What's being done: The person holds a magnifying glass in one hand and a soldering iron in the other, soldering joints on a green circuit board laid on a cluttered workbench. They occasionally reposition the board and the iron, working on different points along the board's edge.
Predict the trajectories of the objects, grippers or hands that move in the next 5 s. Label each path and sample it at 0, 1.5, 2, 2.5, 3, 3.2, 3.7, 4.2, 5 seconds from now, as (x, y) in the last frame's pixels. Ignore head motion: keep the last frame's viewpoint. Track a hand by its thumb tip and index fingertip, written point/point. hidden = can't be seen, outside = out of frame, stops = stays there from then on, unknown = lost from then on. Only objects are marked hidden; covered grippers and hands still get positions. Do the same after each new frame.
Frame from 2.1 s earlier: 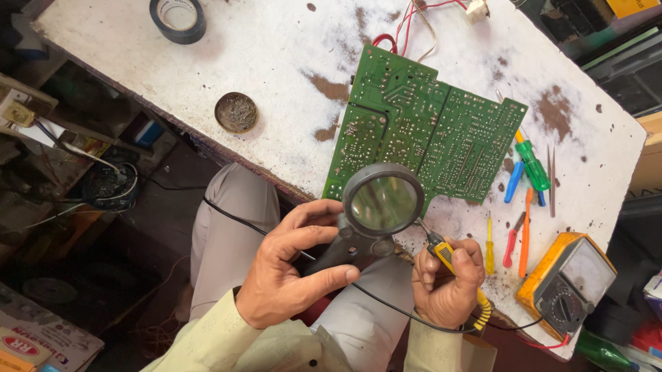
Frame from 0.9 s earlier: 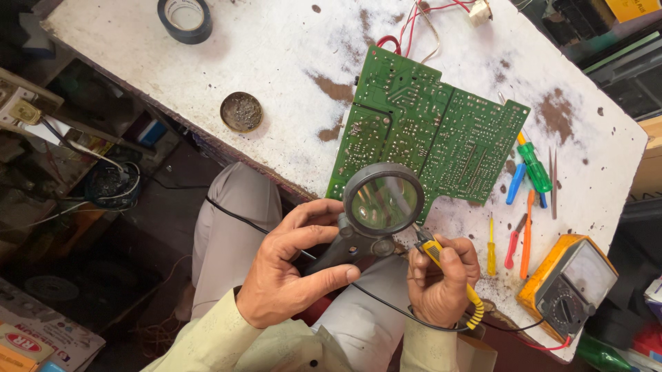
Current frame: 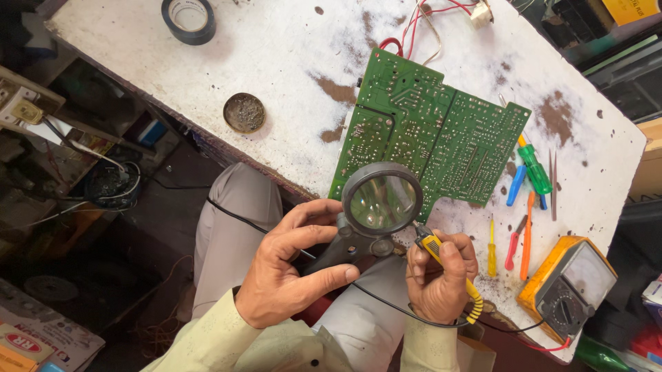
black magnifying glass: (367, 222) (368, 222) (369, 216) (362, 206) (362, 206) (365, 205) (368, 205) (328, 205) (377, 209)
yellow soldering iron: (433, 246) (438, 249) (439, 250) (440, 246) (439, 244) (438, 241) (443, 249) (563, 302) (494, 268)
small yellow screwdriver: (492, 249) (492, 249) (492, 249) (492, 249) (492, 249) (492, 249) (492, 249) (492, 249) (446, 217)
left hand: (352, 278)/(349, 241) (353, 279)/(352, 240) (354, 274)/(353, 234) (349, 265)/(346, 226) (349, 264)/(346, 226) (351, 264)/(349, 223) (354, 264)/(350, 224) (319, 261)/(319, 221) (363, 269)/(361, 231)
right hand: (449, 247)/(439, 241) (455, 251)/(444, 243) (455, 252)/(445, 243) (456, 249)/(446, 241) (455, 247)/(446, 238) (454, 245)/(445, 234) (461, 254)/(456, 240) (569, 317)/(551, 290) (453, 247)/(490, 249)

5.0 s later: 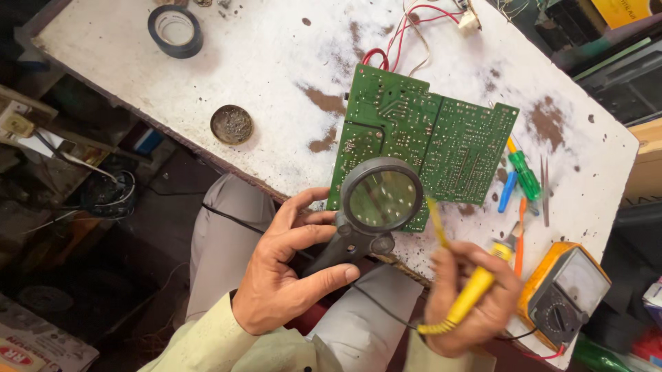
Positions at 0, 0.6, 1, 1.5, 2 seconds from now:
yellow soldering iron: (486, 275) (436, 223) (430, 219) (508, 280) (537, 306)
small yellow screwdriver: (438, 224) (384, 199) (380, 199) (468, 228) (497, 265)
right hand: (445, 254)/(482, 256) (394, 221)/(425, 219) (392, 222)/(419, 216) (472, 253)/(499, 267) (514, 286)/(524, 290)

